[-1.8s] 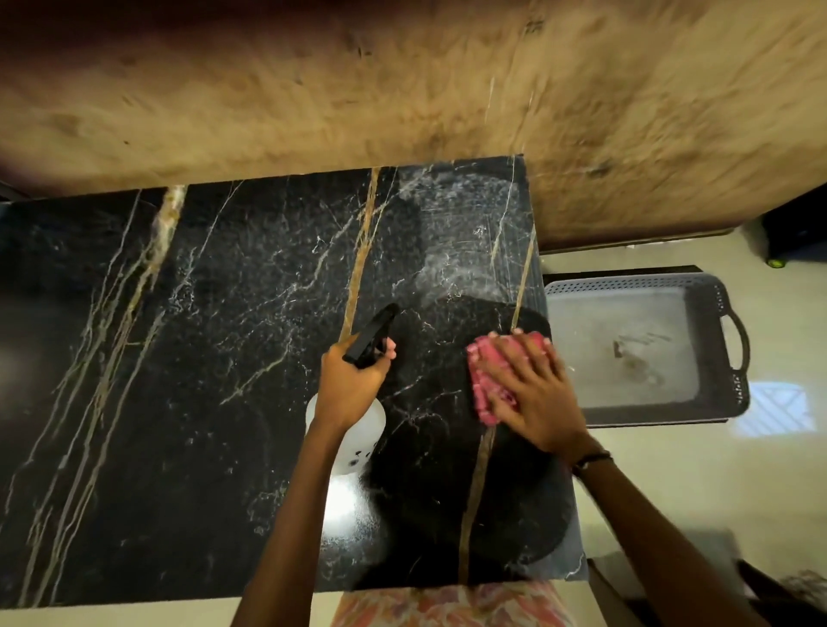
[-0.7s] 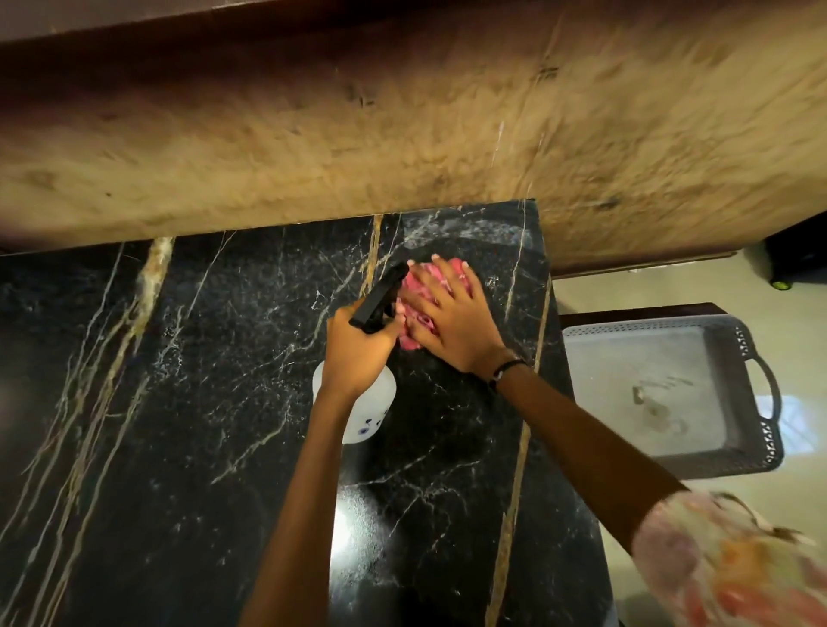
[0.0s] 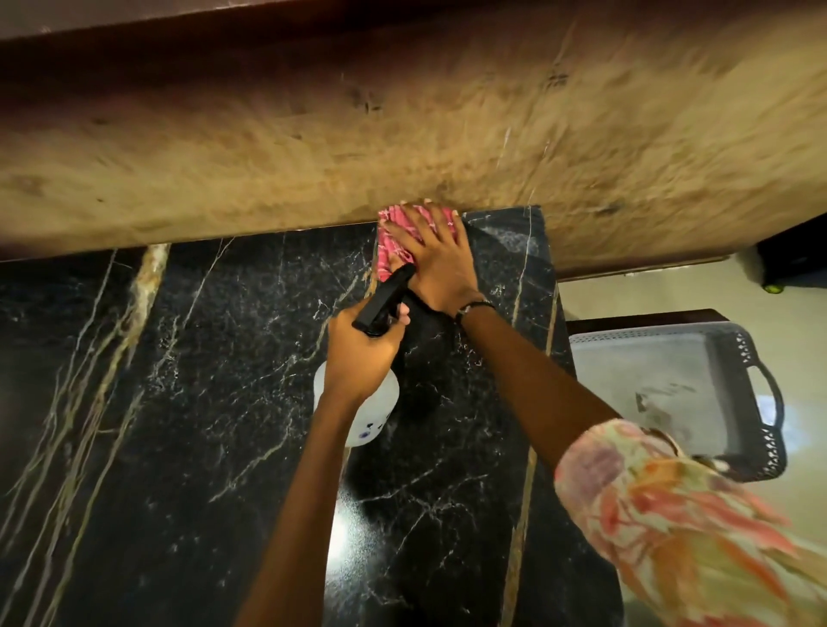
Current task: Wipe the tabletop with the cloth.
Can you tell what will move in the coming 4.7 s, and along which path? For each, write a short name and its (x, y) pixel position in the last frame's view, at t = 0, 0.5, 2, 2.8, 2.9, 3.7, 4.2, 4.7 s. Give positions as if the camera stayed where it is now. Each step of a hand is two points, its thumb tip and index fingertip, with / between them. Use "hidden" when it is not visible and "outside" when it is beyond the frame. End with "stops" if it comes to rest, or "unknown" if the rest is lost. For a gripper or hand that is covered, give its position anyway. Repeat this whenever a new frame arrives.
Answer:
white spray bottle with black trigger: (363, 372) (362, 370) (354, 374) (411, 557) (430, 612) outside outside outside
pink checked cloth: (413, 240) (518, 272) (514, 226) (553, 426) (562, 464) outside outside outside
left hand: (398, 316)/(403, 323) (395, 317)/(405, 312) (383, 321)/(398, 314) (440, 494)/(460, 486) (461, 542)/(479, 534) outside outside outside
right hand: (395, 258)/(393, 223) (491, 280)/(509, 245) (490, 233)/(516, 200) (524, 442)/(545, 400) (532, 485)/(551, 438) outside/(605, 620) outside/(569, 616) outside

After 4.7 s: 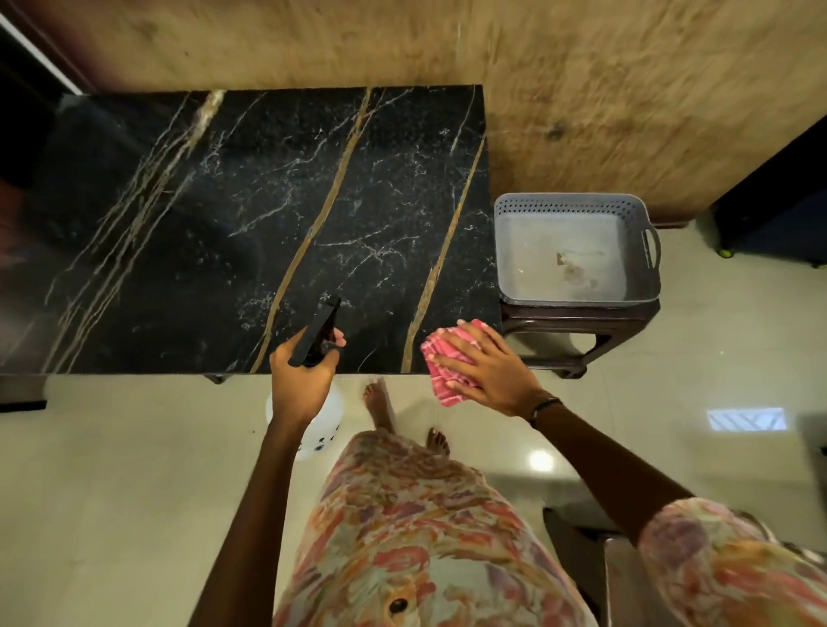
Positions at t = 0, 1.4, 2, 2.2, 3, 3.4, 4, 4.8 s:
white spray bottle with black trigger: (309, 388) outside outside outside outside outside outside outside
pink checked cloth: (455, 361) (73, 360) outside outside outside outside (40, 122) (91, 106)
left hand: (335, 345)/(345, 333) outside outside outside outside outside outside outside
right hand: (450, 380)/(436, 348) (64, 399)/(56, 356) outside outside outside outside (26, 131)/(34, 105) (70, 113)/(94, 92)

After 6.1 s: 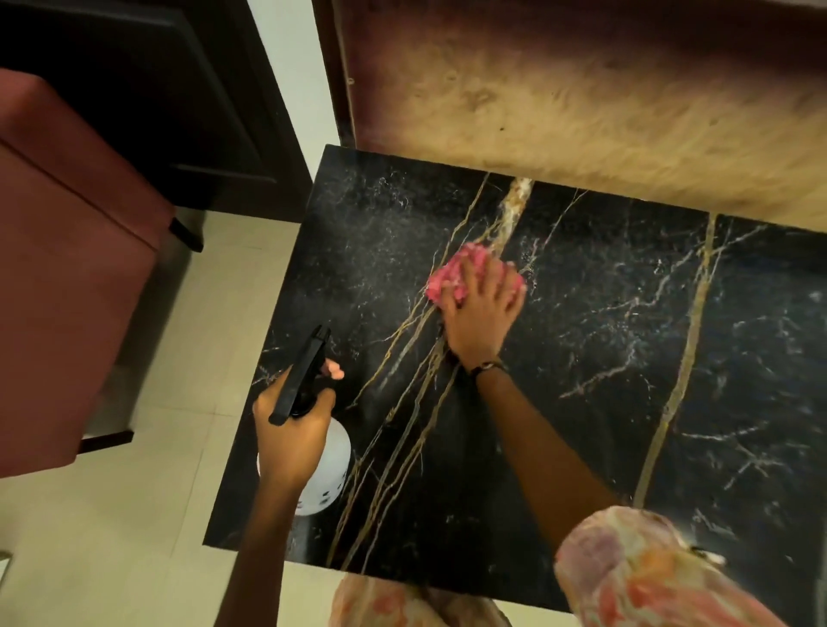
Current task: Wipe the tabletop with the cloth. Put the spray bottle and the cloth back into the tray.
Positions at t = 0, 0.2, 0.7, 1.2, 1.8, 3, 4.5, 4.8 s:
white spray bottle with black trigger: (304, 437) (294, 452) (283, 504) (235, 571) (258, 465) (298, 434) (641, 431) (745, 458)
pink checked cloth: (470, 279) (358, 355) (563, 402) (335, 412) (436, 429) (373, 444) (307, 440) (307, 440)
left hand: (323, 389)/(330, 390) (323, 416)/(330, 427) (312, 514)/(314, 513) (226, 614)/outside (233, 549)/(233, 519) (279, 559)/(231, 510) outside outside
right hand: (442, 289)/(470, 257) (340, 394)/(341, 350) (554, 451)/(576, 412) (289, 510)/(296, 452) (402, 528)/(423, 468) (307, 568)/(341, 474) outside outside

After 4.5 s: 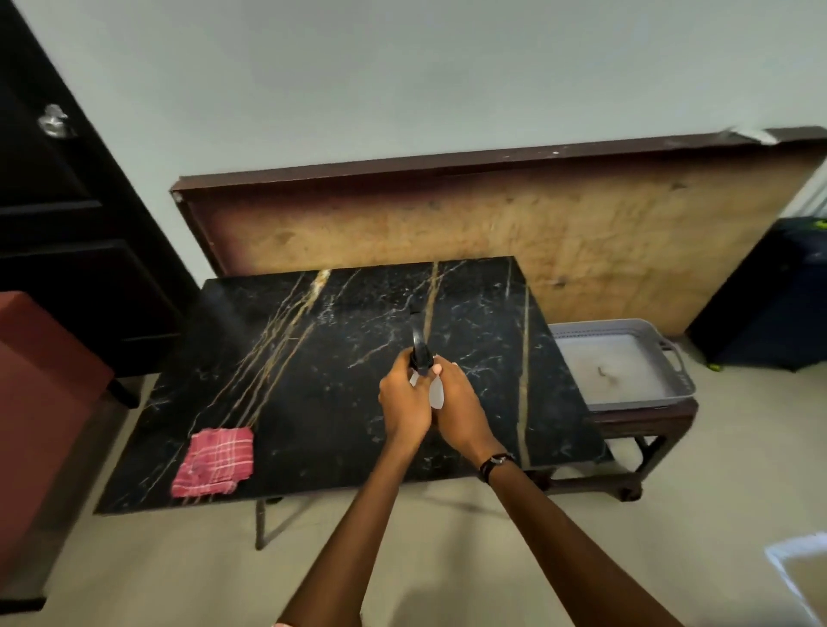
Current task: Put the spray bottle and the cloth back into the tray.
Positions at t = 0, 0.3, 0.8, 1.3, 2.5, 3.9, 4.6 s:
white spray bottle with black trigger: (425, 375) (529, 370) (623, 331) (611, 351) (606, 359) stops
pink checked cloth: (215, 462) (215, 462) (215, 462) (215, 462) (215, 462) (375, 417) (664, 373)
left hand: (435, 366)/(427, 352) (546, 366)/(538, 354) (614, 345)/(609, 325) (620, 350)/(608, 340) (453, 368)/(450, 360) (360, 379)/(358, 375) (657, 343)/(640, 336)
right hand: (418, 393)/(424, 360) (527, 379)/(527, 360) (615, 335)/(624, 324) (610, 359)/(613, 348) (471, 362)/(456, 348) (375, 378)/(374, 379) (685, 347)/(684, 342)

